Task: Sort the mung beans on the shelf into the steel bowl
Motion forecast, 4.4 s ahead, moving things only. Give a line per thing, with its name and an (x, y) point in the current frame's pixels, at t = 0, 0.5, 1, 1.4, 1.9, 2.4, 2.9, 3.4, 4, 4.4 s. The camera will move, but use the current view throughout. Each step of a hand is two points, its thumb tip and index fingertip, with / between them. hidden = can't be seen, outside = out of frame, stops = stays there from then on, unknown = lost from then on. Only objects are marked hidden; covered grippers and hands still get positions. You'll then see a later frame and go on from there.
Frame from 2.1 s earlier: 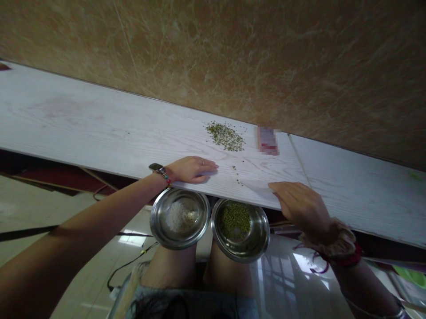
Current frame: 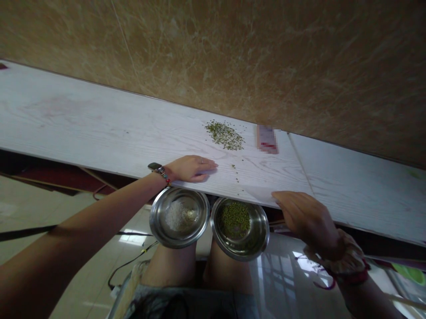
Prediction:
clear plastic scraper card: (261, 196) (261, 201) (259, 193) (259, 187) (259, 186) (256, 186) (259, 191) (256, 188) (257, 192) (253, 192)
right hand: (286, 202)/(271, 199) (287, 210)/(272, 208) (281, 198)/(268, 194) (279, 191)/(266, 186) (277, 188)/(266, 185) (273, 187)/(263, 183) (282, 194)/(269, 190) (279, 191)/(264, 187) (283, 196)/(267, 193) (272, 195)/(260, 191)

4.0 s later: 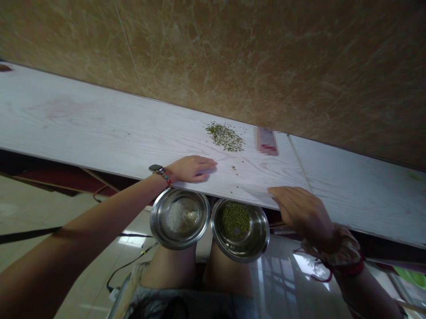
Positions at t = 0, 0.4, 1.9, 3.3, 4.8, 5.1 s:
clear plastic scraper card: (258, 193) (253, 193) (262, 185) (257, 194) (270, 174) (262, 169)
right hand: (283, 198)/(267, 194) (273, 197)/(260, 192) (280, 186)/(268, 182) (285, 199)/(268, 197) (287, 182)/(278, 174) (276, 174)/(270, 168)

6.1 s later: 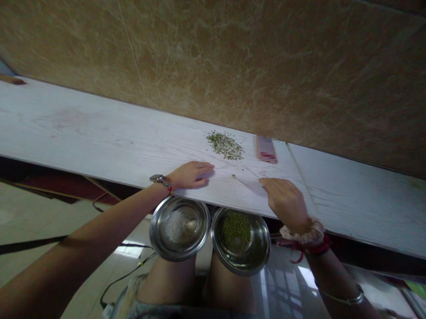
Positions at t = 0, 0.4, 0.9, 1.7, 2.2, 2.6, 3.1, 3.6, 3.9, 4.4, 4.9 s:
right hand: (268, 186)/(258, 182) (265, 182)/(257, 179) stops

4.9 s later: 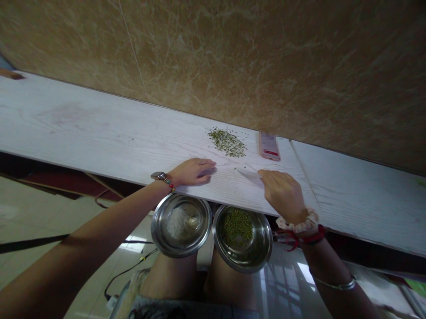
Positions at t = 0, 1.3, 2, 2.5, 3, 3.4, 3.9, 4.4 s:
clear plastic scraper card: (251, 175) (250, 176) (239, 179) (259, 181) (245, 188) (275, 174) (250, 177) (252, 178)
left hand: (208, 177)/(215, 171) (208, 178)/(214, 171) (208, 176)/(214, 169) (206, 173)/(212, 166) stops
right hand: (265, 178)/(256, 174) (264, 177)/(255, 174) (254, 178)/(244, 175) (273, 178)/(261, 175) (259, 185)/(248, 186) (287, 172)/(281, 166) (256, 184)/(253, 184) (261, 177)/(257, 174)

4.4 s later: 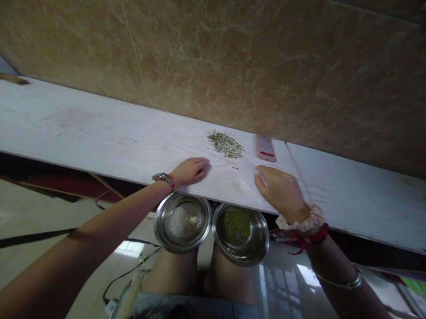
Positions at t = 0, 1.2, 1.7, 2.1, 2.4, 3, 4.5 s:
clear plastic scraper card: (249, 177) (253, 181) (232, 176) (242, 177) (249, 178) (229, 181) (229, 182)
left hand: (204, 171)/(209, 166) (182, 165)/(188, 158) stops
right hand: (257, 176)/(254, 173) (255, 176)/(253, 173) (236, 172)/(233, 173) (240, 163)/(238, 163) (257, 171)/(255, 168) (240, 172)/(229, 175) (239, 173)/(228, 174)

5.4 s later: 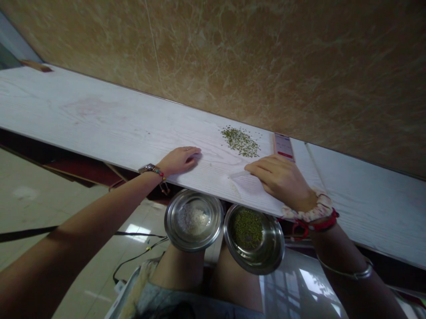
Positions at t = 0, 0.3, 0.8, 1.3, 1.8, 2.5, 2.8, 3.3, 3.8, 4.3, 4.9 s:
clear plastic scraper card: (245, 181) (245, 182) (243, 174) (250, 169) (256, 163) (243, 185) (244, 183) (272, 182) (279, 191) (269, 192) (253, 188)
right hand: (257, 171)/(243, 171) (257, 173)/(244, 172) (255, 169)/(245, 167) (260, 168)/(252, 165) (267, 163)/(262, 162) (254, 184)/(247, 181) (256, 180)/(247, 178) (279, 176)/(274, 171) (286, 179)/(284, 165) (280, 181)/(282, 172) (264, 178)/(265, 171)

